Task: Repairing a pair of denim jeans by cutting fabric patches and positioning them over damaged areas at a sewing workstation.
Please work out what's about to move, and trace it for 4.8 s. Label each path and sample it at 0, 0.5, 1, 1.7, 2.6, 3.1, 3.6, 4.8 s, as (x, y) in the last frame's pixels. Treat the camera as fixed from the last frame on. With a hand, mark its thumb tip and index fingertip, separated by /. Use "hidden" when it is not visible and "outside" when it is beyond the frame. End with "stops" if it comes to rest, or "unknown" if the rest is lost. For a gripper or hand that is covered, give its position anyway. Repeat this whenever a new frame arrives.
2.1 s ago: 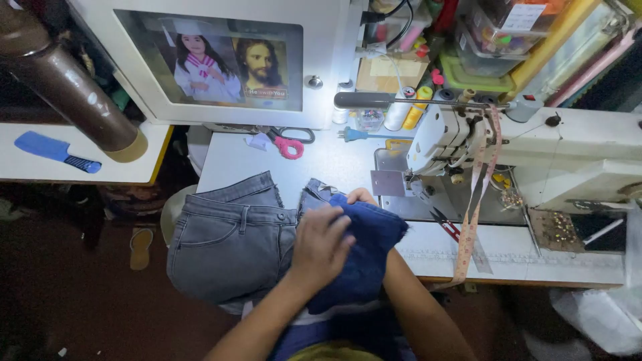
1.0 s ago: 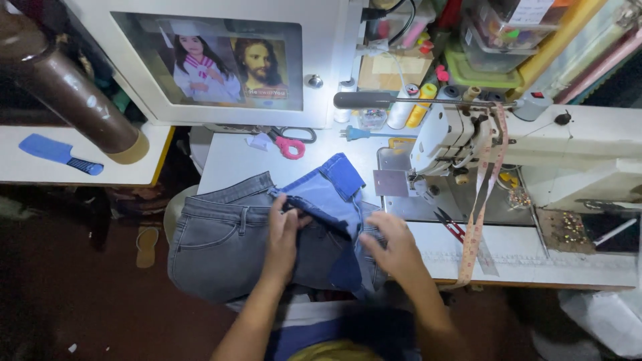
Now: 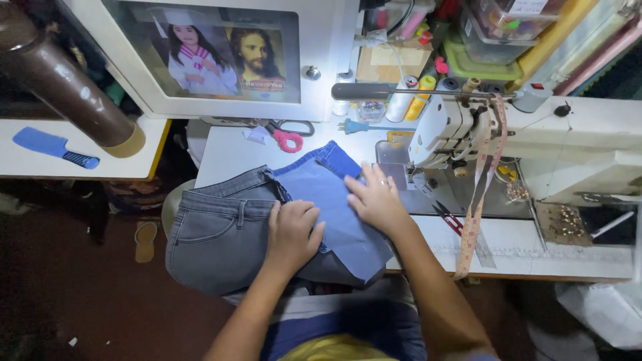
large scissors with pink and black handles: (273, 130) (273, 130) (273, 130) (270, 130) (320, 143) (413, 281) (417, 310) (432, 323)
left hand: (322, 222)/(319, 212) (283, 227)/(292, 209) (295, 216)/(280, 202) (292, 230)/(294, 216) (291, 225)/(290, 214) (301, 243)/(299, 231) (362, 268)/(361, 266) (352, 313)/(360, 285)
right hand: (350, 196)/(349, 179) (411, 210)/(407, 200) (458, 241)/(461, 224) (304, 152)/(301, 144) (344, 159)/(362, 160) (413, 326)/(434, 320) outside outside/(449, 351)

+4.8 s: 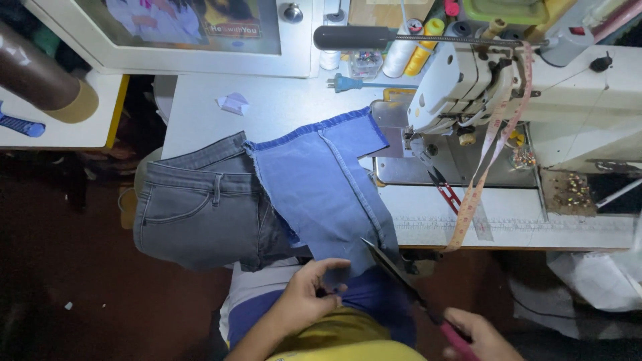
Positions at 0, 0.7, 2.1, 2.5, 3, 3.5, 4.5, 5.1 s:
blue denim fabric piece: (321, 191) (320, 191) (328, 193) (328, 195) (331, 198) (325, 192) (301, 139) (278, 192)
grey denim jeans: (221, 205) (221, 205) (221, 205) (221, 205) (221, 205) (221, 205) (243, 222) (204, 242)
large scissors with pink and black handles: (421, 299) (445, 198) stops
left hand: (338, 292)/(347, 264) (312, 262)/(317, 252) (301, 210)/(291, 215) (291, 197)/(276, 181) (302, 191)/(292, 180) (295, 187)/(289, 180) (278, 217)/(258, 186) (268, 250)/(269, 256)
right hand: (440, 350)/(436, 323) (442, 229)/(453, 226) (350, 181)/(358, 185) (363, 175)/(375, 169) (369, 197)/(374, 189) (349, 235)/(331, 215) (317, 114)/(310, 101) (277, 175)/(279, 168)

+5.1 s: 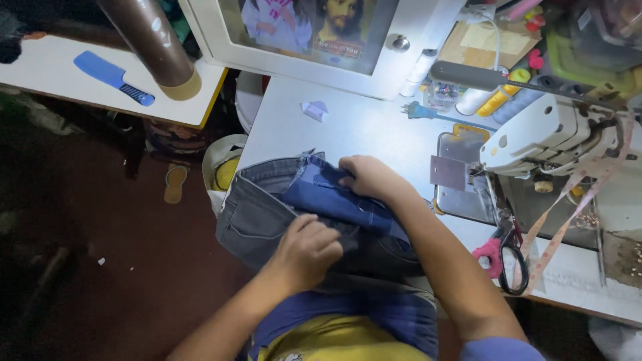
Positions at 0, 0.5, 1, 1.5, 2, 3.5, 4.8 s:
blue denim fabric piece: (336, 199) (327, 205) (324, 202) (342, 165) (373, 152) (400, 235) (398, 225)
grey denim jeans: (286, 229) (295, 243) (300, 242) (325, 244) (329, 211) stops
left hand: (330, 249)/(331, 255) (342, 282)/(332, 247) (342, 288)/(329, 241) (270, 224)/(258, 214) (295, 131)/(289, 122) (377, 202)/(381, 195) (373, 224)/(363, 229)
right hand: (343, 182)/(345, 176) (340, 181)/(346, 175) (341, 177)/(345, 171) (370, 149)/(374, 147) (404, 136)/(407, 139) (458, 240)/(473, 237) (404, 246)/(411, 220)

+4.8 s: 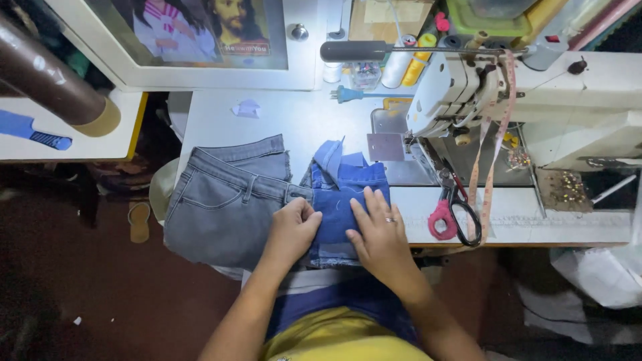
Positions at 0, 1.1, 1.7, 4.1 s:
large scissors with pink and black handles: (447, 195) (447, 200) (448, 209) (397, 315)
left hand: (320, 214)/(312, 220) (377, 233)/(384, 205) (359, 219)/(372, 195) (371, 250)/(389, 233)
right hand: (351, 227)/(353, 201) (445, 232)/(452, 212) (453, 253)/(463, 246) outside

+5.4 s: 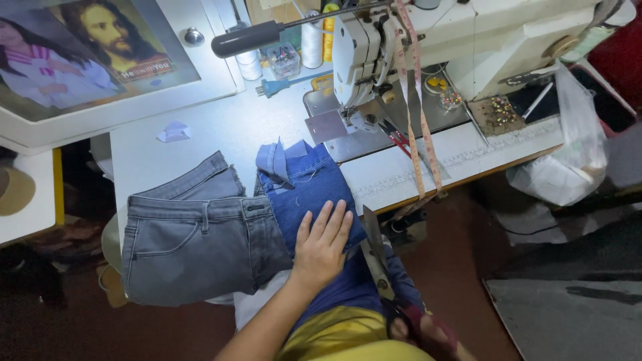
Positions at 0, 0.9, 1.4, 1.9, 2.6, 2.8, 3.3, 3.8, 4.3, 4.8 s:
large scissors with pink and black handles: (385, 283) (376, 263) (374, 249) (374, 241) (375, 246) (372, 245) (370, 237) (369, 235) (423, 235) (365, 165)
left hand: (340, 237)/(351, 212) (337, 243)/(353, 219) (339, 247)/(352, 220) (350, 249)/(354, 218) (342, 243)/(348, 214) (345, 245)/(349, 217) (347, 248)/(351, 220) (348, 250)/(352, 221) (302, 230)/(274, 207) (291, 223)/(275, 191)
right hand: (424, 317)/(406, 336) (410, 288)/(390, 306) (408, 270)/(387, 292) (402, 264)/(380, 286) (417, 269)/(386, 290) (413, 263)/(389, 288) (393, 259)/(382, 276) (382, 257)/(391, 269) (429, 272)/(438, 268) (382, 201)/(390, 191)

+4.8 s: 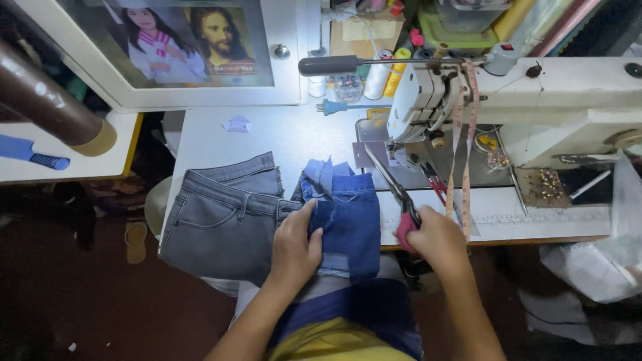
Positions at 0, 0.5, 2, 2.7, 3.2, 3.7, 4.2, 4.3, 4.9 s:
blue denim fabric piece: (341, 219) (291, 223) (283, 220) (285, 218) (289, 226) (310, 212) (311, 213) (311, 216) (296, 224)
large scissors with pink and black handles: (401, 199) (385, 180) stops
left hand: (318, 232)/(313, 199) (264, 204)/(270, 190) (272, 259)/(259, 265) (277, 238)/(287, 227) (307, 224)/(305, 213) (312, 212)/(304, 208) (310, 211)/(295, 194) (305, 213)/(287, 184) (286, 191)/(294, 175)
right hand: (409, 237)/(418, 229) (393, 212)/(402, 202) (311, 242)/(304, 231) (311, 249)/(305, 220) (314, 255)/(310, 228) (339, 201)/(341, 200) (349, 224)/(358, 194) (350, 223)/(358, 196) (320, 240)/(308, 224)

